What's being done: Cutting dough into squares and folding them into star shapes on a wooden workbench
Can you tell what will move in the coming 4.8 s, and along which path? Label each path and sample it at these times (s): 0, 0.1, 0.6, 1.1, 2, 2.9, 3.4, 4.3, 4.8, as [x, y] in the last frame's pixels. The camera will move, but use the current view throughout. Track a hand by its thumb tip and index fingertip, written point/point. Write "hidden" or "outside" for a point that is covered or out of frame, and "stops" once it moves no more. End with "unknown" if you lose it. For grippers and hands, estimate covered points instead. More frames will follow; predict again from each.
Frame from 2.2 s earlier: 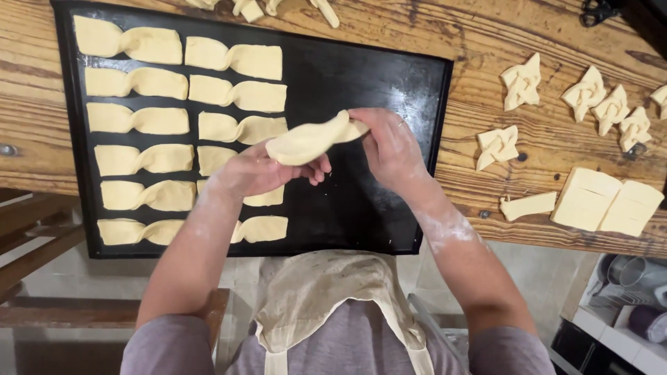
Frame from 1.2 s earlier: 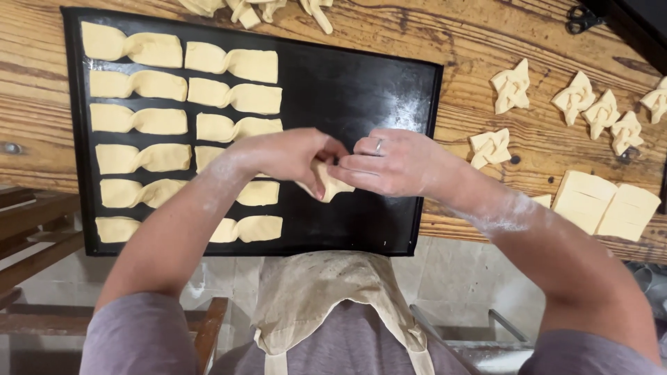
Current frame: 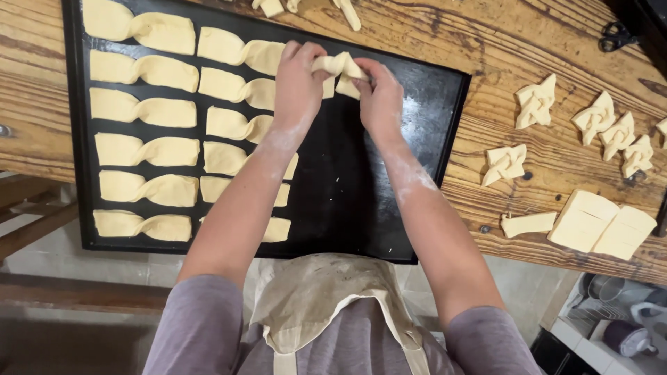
dough strip: [528, 224] [528, 224] [528, 224] [528, 224] [494, 247] [402, 210] [377, 190] [341, 117] [338, 114]
left hand: [326, 71]/[325, 58] [327, 68]/[321, 55] [319, 121]/[332, 92] [265, 144]/[268, 119] [506, 249]/[511, 225] [403, 211]/[405, 195] [380, 243]/[381, 176] [339, 121]/[328, 111] [330, 120]/[314, 97]
right hand: [357, 82]/[353, 64] [354, 80]/[352, 62] [350, 110]/[346, 88] [501, 171]/[516, 160] [532, 269]/[530, 252] [430, 264]/[433, 212] [412, 192]/[405, 171] [358, 124]/[359, 110] [341, 125]/[363, 113]

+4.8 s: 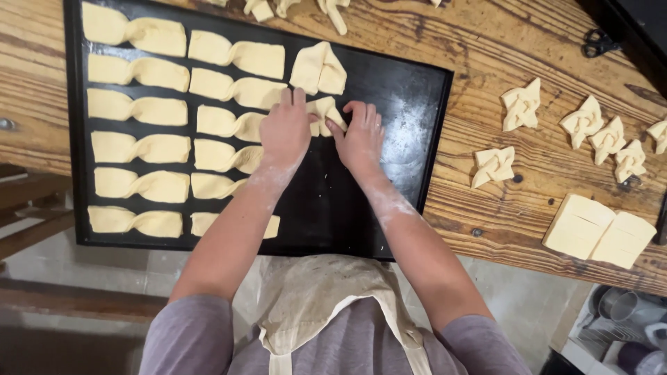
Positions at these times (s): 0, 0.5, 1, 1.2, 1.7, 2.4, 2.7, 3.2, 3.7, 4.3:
dough strip: [589, 209] [589, 209] [589, 209] [589, 209] [585, 212] [530, 246] [449, 239] [341, 232] [329, 215] [324, 159]
left hand: [315, 119]/[299, 96] [315, 157]/[320, 125] [283, 195]/[289, 176] [256, 228]/[258, 214] [316, 245]/[313, 228] [520, 225]/[526, 217] [454, 253]/[455, 229] [360, 228]/[358, 211] [292, 260]/[325, 207] [311, 166]/[306, 146]
right hand: [327, 124]/[347, 113] [328, 154]/[328, 130] [407, 174]/[413, 148] [561, 211]/[572, 201] [604, 222]/[609, 218] [551, 290]/[561, 244] [468, 254]/[464, 243] [368, 251]/[385, 214] [352, 206]/[337, 185] [328, 165]/[335, 152]

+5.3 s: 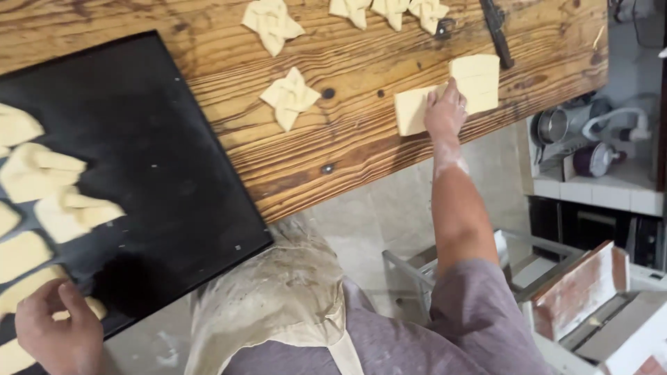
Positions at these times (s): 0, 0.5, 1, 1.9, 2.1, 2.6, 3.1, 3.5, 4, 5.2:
dough strip: [416, 102] [429, 101] [444, 62] [195, 249] [132, 273] [64, 308] [83, 256] [97, 242] [97, 251] [97, 251]
dough strip: [415, 125] [429, 124] [393, 99] [353, 95] [353, 95] [353, 95] [353, 95] [353, 95] [353, 95] [196, 270]
left hand: [63, 286]/[62, 282] [182, 247]/[179, 233] [254, 207]/[258, 192] [142, 290]/[154, 278] [93, 277]/[98, 277] [50, 354]/[2, 301] [71, 271]/[38, 263] [92, 258]/[37, 244] outside [170, 301]/[158, 264]
right hand: [434, 92]/[454, 78] [448, 86]/[443, 90] [475, 39]/[459, 30] [193, 229]/[199, 232] [142, 284]/[136, 268] [110, 273]/[84, 270] [100, 254]/[94, 241] [111, 253]/[103, 224] [378, 109]/[409, 111] [177, 300]/[169, 286]

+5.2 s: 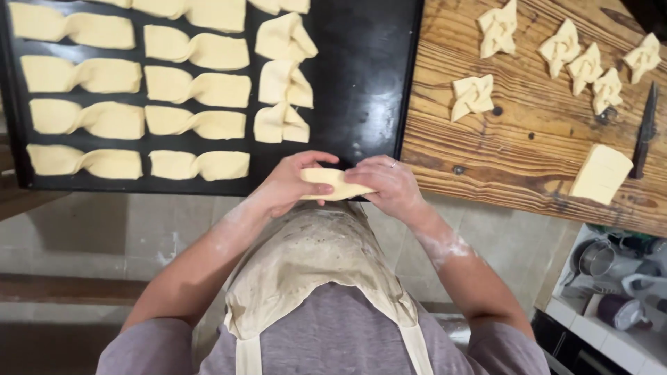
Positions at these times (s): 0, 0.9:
dough strip: [336, 184] [281, 157]
left hand: [335, 192]/[337, 159] [294, 176]/[286, 152]
right hand: [353, 192]/[346, 179] [291, 181]/[304, 142]

